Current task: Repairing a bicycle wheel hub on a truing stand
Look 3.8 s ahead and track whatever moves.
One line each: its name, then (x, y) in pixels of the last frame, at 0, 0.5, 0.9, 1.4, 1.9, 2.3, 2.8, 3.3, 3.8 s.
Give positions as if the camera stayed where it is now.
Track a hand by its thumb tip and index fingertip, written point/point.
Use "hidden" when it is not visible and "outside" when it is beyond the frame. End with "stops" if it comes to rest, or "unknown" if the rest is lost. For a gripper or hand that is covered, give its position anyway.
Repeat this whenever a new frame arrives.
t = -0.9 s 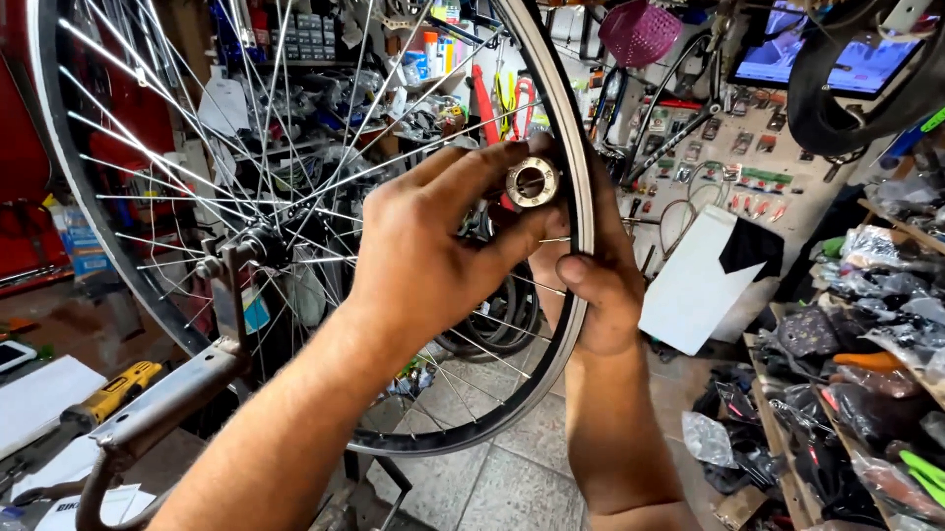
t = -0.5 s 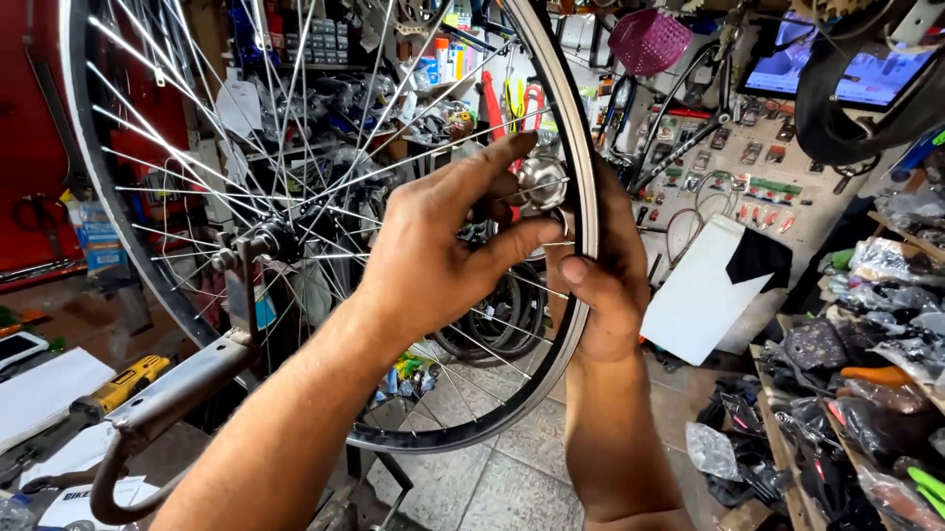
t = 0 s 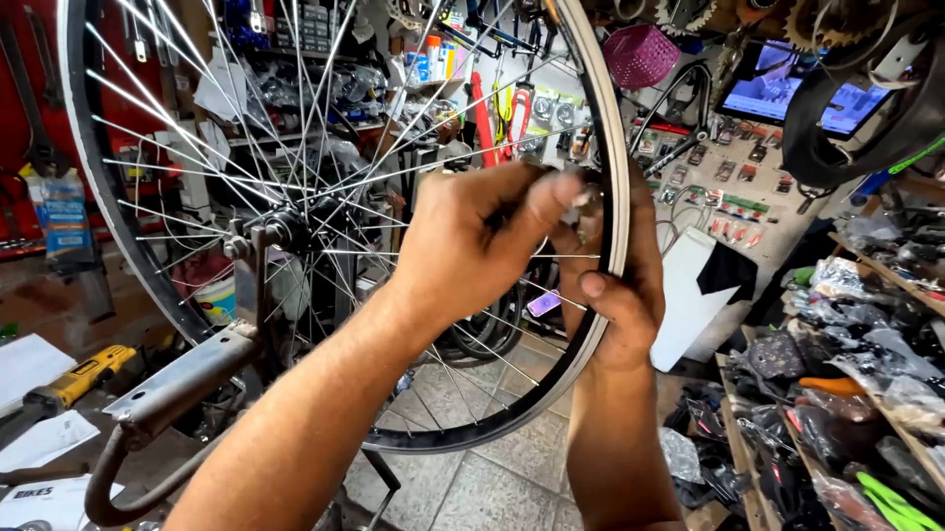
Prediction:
round metal spoke wrench: (582, 202) (577, 192) (578, 194) (573, 193) (569, 195) (570, 199) (563, 234) (575, 180) (576, 185)
left hand: (576, 196)/(555, 194) (564, 189)/(539, 225) (567, 185)/(556, 188) (562, 178)/(528, 207) (557, 182)/(523, 226) (568, 216)/(565, 172) (559, 271)/(561, 207) (592, 209)/(586, 131) (579, 217)/(567, 139)
right hand: (592, 278)/(622, 160) (591, 276)/(633, 158) (591, 278)/(626, 149) (591, 274)/(639, 154) (588, 279)/(619, 163) (588, 280)/(634, 169) (625, 224)/(628, 114) (609, 243)/(605, 140) (609, 242)/(606, 149)

